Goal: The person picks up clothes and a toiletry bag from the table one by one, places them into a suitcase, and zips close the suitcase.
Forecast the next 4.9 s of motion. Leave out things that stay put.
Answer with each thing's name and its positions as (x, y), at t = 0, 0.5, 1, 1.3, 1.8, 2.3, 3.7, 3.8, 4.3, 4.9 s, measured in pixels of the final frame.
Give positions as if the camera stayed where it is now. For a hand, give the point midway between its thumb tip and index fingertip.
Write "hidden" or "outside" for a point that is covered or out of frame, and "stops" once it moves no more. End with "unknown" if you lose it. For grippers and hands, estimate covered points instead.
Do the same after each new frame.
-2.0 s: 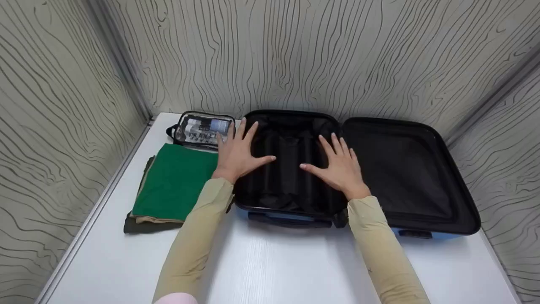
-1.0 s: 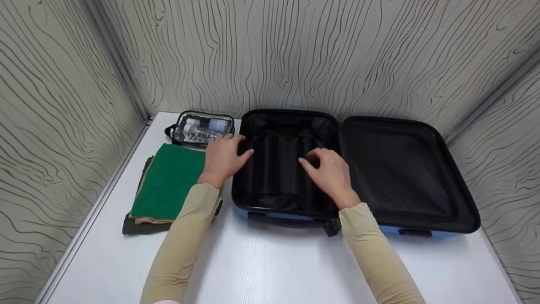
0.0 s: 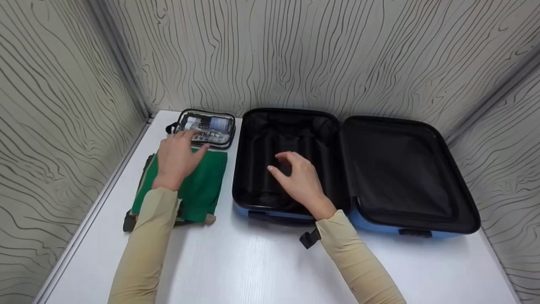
green folded shirt: (184, 183) (184, 183) (184, 183) (184, 183) (184, 183) (187, 181) (195, 162) (196, 158) (202, 147) (211, 135)
left hand: (210, 147) (187, 146) (170, 161) (164, 174) (166, 185) (168, 185) (187, 153) (188, 149) (194, 137) (203, 127)
right hand: (279, 170) (259, 177) (238, 187) (227, 189) (216, 205) (221, 205) (215, 197) (216, 195) (218, 188) (228, 172)

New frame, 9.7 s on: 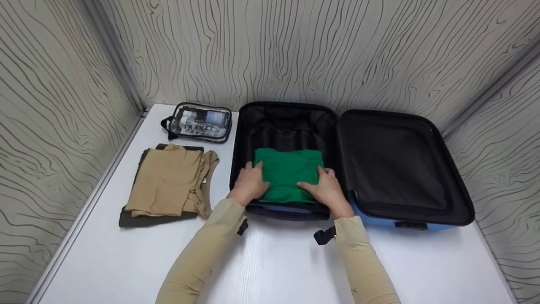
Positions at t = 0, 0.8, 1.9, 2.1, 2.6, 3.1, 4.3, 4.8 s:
left hand: (272, 178) (267, 155) (227, 142) (216, 140) (185, 134) (166, 137) (160, 184) (164, 185)
right hand: (316, 180) (310, 170) (274, 167) (267, 167) (257, 159) (242, 161) (215, 198) (215, 201)

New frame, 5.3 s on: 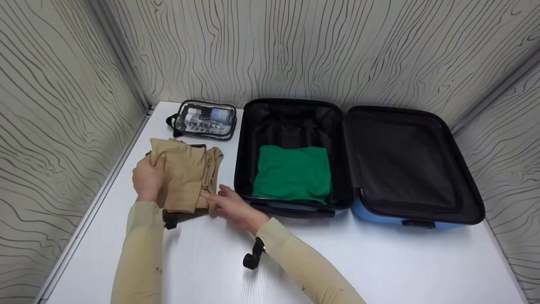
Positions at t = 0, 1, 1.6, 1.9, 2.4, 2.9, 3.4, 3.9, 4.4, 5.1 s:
beige folded top: (183, 175) (191, 153) (196, 150) (199, 150) (209, 149) (230, 144) (249, 139) (271, 141) (284, 146) (293, 163)
left hand: (169, 166) (182, 139) (188, 135) (191, 136) (198, 139) (217, 134) (232, 126) (251, 125) (265, 125) (279, 147)
right hand: (220, 198) (222, 178) (221, 169) (225, 166) (237, 157) (259, 142) (282, 131) (302, 128) (316, 129) (326, 151)

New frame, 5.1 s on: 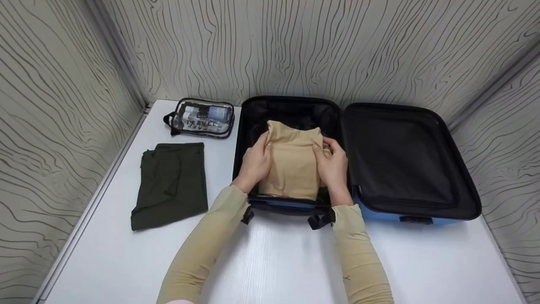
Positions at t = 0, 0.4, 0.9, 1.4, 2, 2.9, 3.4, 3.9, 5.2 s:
left hand: (277, 144) (280, 162) (280, 175) (279, 173) (276, 152) (227, 129) (198, 126) (174, 140) (179, 182)
right hand: (324, 148) (323, 164) (319, 183) (319, 182) (323, 164) (293, 154) (272, 148) (250, 159) (211, 204)

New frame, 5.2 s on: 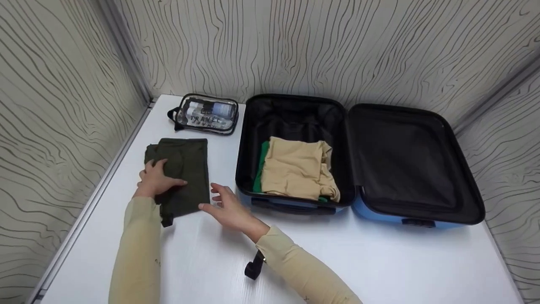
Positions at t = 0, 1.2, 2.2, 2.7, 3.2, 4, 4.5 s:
dark olive folded garment: (175, 179) (193, 188) (196, 189) (199, 194) (202, 194) (201, 186) (197, 176)
right hand: (213, 201) (222, 215) (228, 215) (230, 218) (224, 231) (223, 211) (215, 202)

